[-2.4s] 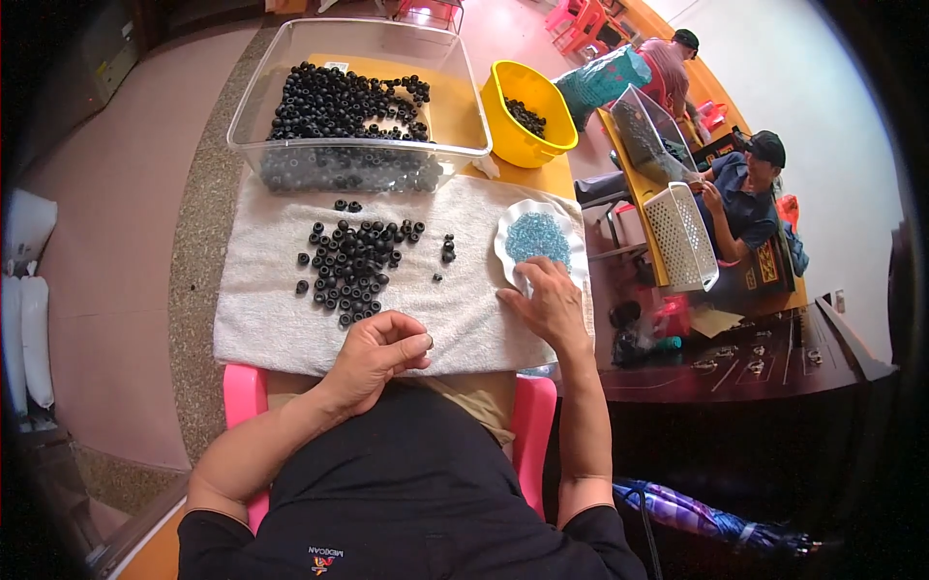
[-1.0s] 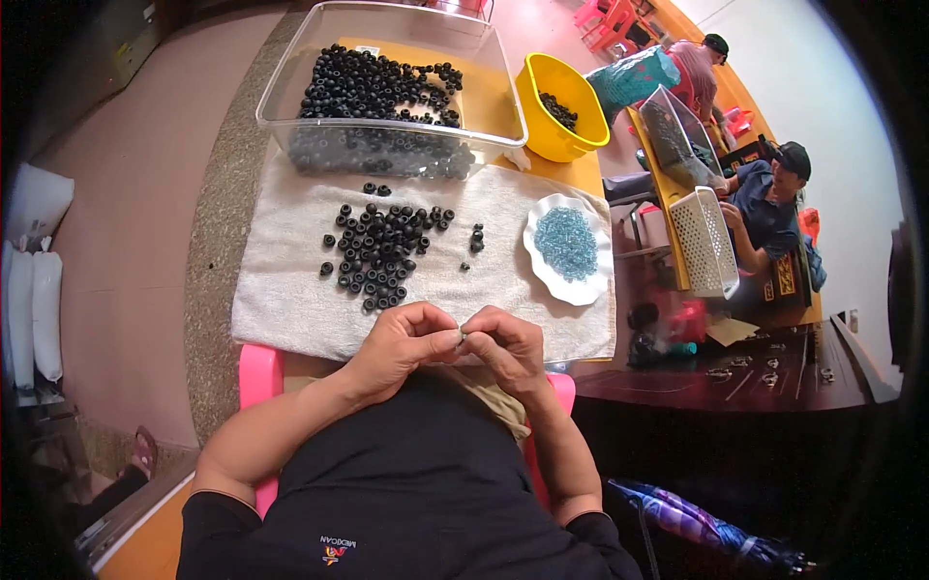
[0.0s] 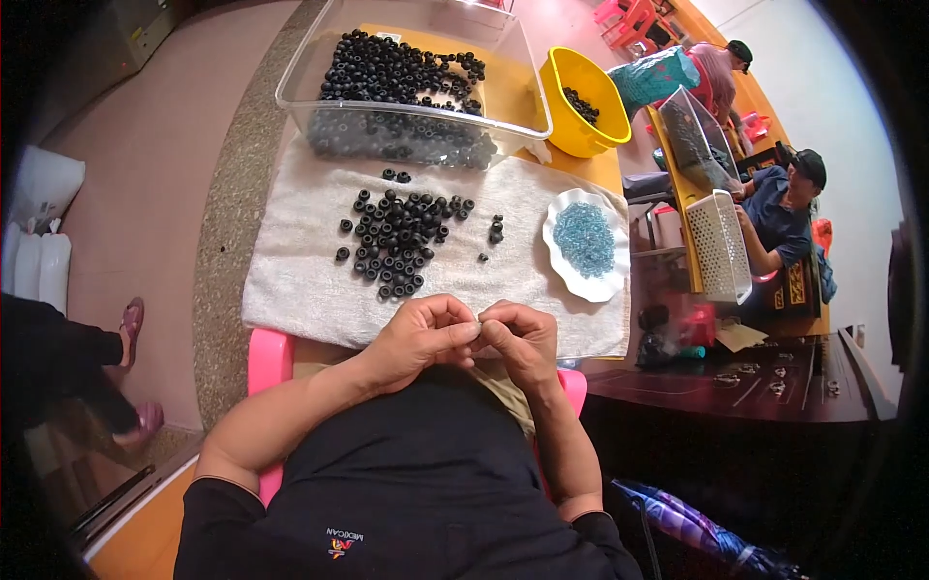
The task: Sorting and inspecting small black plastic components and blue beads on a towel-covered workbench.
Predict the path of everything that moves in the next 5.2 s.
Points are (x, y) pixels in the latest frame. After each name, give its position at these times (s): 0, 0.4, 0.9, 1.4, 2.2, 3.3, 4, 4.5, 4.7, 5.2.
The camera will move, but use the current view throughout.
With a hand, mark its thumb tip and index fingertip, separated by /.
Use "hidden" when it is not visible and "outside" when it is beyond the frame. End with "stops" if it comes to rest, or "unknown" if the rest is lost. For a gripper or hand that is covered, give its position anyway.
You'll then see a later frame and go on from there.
left hand: (472, 326)/(478, 326) (472, 328)/(480, 327) (471, 326)/(476, 326) (470, 326)/(472, 325) (468, 326)/(469, 326) (476, 339)/(478, 336) (479, 349)/(474, 346) (473, 328)/(468, 330) (470, 323)/(467, 325) (469, 322)/(465, 320)
right hand: (486, 324)/(480, 323) (484, 324)/(479, 324) (483, 319)/(477, 320) (481, 325)/(481, 319) (495, 325)/(496, 316) (490, 345)/(485, 332) (487, 356)/(483, 349) (470, 348)/(472, 329) (473, 339)/(475, 320) (492, 263)/(491, 254)

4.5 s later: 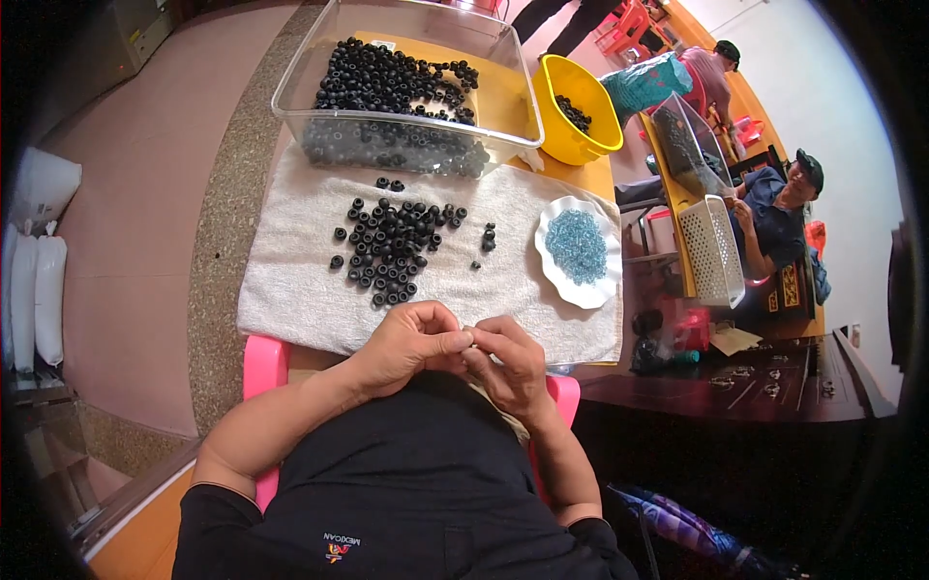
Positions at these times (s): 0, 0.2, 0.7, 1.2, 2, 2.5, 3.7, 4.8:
small black plastic insert: (476, 265) (476, 265) (474, 260) (469, 276) (460, 307) (461, 310) hidden hidden
right hand: (464, 354)/(466, 336) (466, 345)/(468, 327) (485, 270)/(484, 262) (481, 279)/(482, 275) (469, 313)/(463, 299) (471, 320)/(464, 305) (472, 338)/(474, 329) (479, 344)/(474, 337)

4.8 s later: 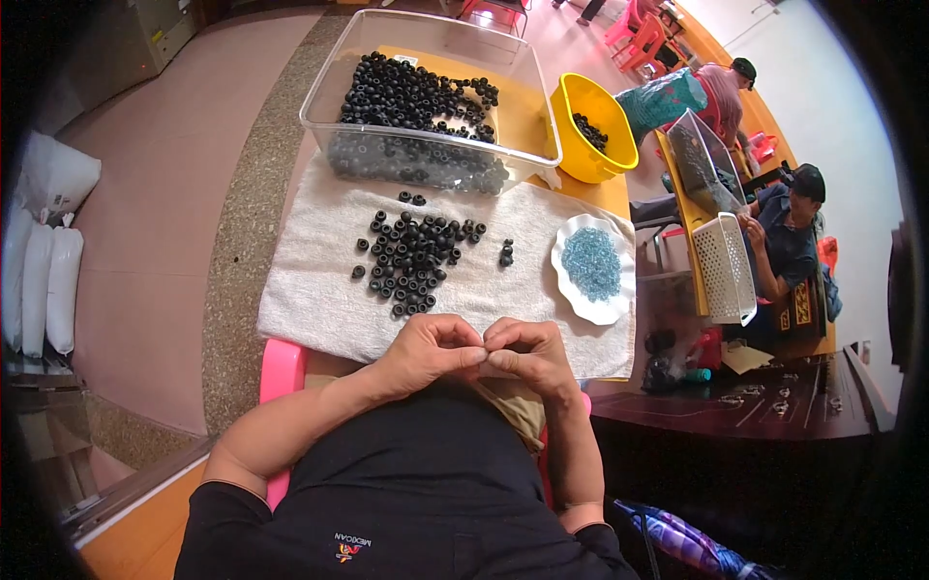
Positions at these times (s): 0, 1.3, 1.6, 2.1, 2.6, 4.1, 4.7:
left hand: (481, 353)/(481, 350) (481, 372)/(477, 360) (480, 362)/(476, 350) (475, 348)/(469, 337) (475, 344)/(465, 334) (478, 345)/(477, 335) (477, 342)/(475, 336)
right hand: (494, 356)/(489, 350) (497, 367)/(491, 366) (493, 357)/(489, 350) (493, 345)/(492, 334) (479, 350)/(491, 330) (575, 216)/(580, 200) (461, 268)/(459, 254)

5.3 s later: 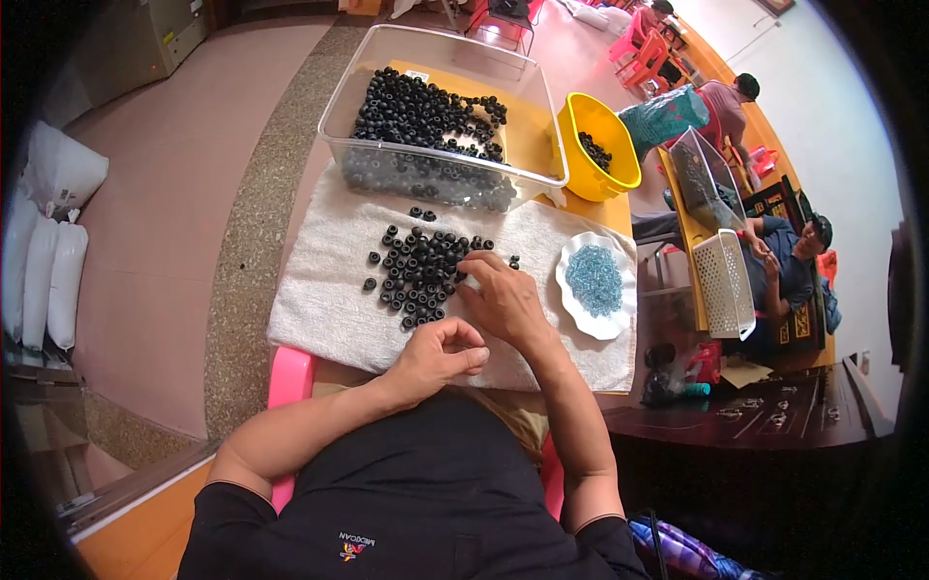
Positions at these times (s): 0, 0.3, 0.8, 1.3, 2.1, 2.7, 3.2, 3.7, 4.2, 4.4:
black plastic ring cap: (462, 275) (466, 283) (496, 291) (481, 319) (477, 336) (480, 336) hidden hidden hidden hidden
left hand: (484, 352)/(480, 347) (483, 352)/(480, 347) (481, 351)/(480, 346) (469, 325)/(474, 323) (468, 329)/(471, 324) (471, 337)/(474, 330) (472, 341)/(472, 335) stops
right hand: (466, 286)/(467, 269) (469, 291)/(469, 279) (504, 307)/(499, 287) (485, 326)/(484, 312) (514, 303)/(511, 291) (477, 354)/(484, 332) (483, 351)/(491, 343) (578, 328)/(593, 312) (573, 330)/(588, 307) (571, 331)/(585, 309)

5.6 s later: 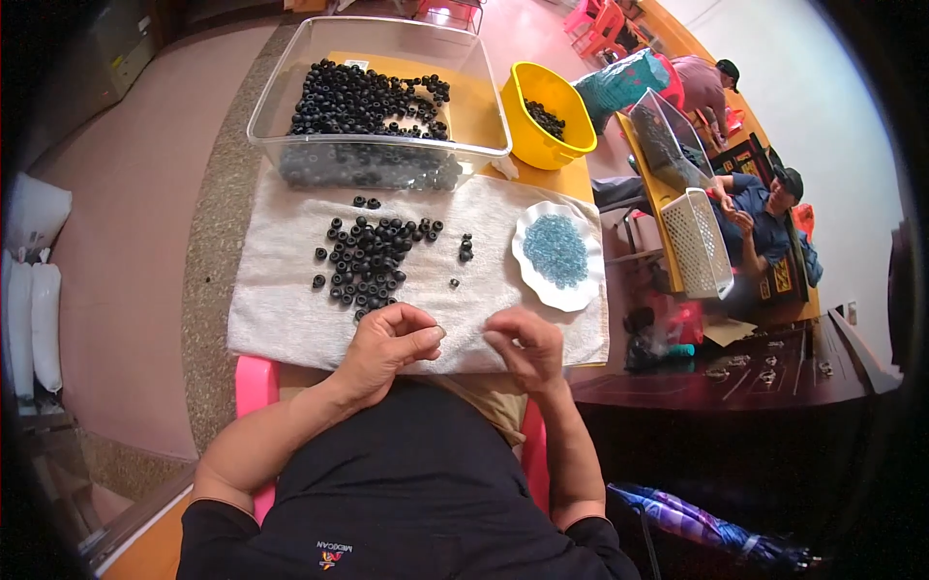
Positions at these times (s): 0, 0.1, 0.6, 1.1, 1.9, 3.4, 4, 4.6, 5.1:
tiny blue bead: (483, 332) (459, 341) hidden hidden hidden hidden hidden hidden hidden
left hand: (433, 332)/(431, 327) (436, 336)/(434, 330) (445, 349)/(446, 344) (438, 336)/(439, 331) (438, 335)/(437, 329) (441, 341)/(443, 333) (439, 338)/(436, 331) (434, 330)/(430, 322) (435, 331)/(432, 324)
right hand: (492, 332)/(493, 325) (469, 343)/(470, 337) (458, 342)/(456, 344) (441, 353)/(445, 331) (459, 294)/(459, 287) (456, 341)/(450, 336) (454, 337)/(456, 330) (441, 340)/(452, 321) (439, 338)/(446, 322)

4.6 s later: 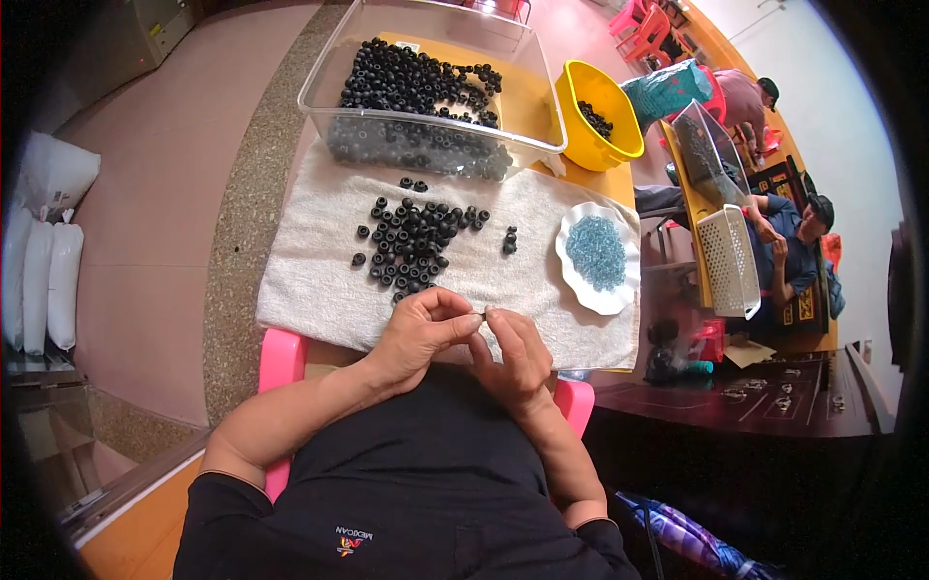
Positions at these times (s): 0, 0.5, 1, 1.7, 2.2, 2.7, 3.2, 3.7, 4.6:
black plastic ring cap: hidden hidden hidden (476, 224) (476, 224) (473, 227) (479, 307) (481, 318) hidden
right hand: (477, 331)/(493, 311) (476, 328)/(486, 312) (477, 330)/(490, 315) (607, 196)/(612, 174) (514, 238)/(515, 225) (481, 239)/(480, 227) (485, 317)/(483, 297) (481, 332)/(481, 306) (483, 345)/(483, 323)

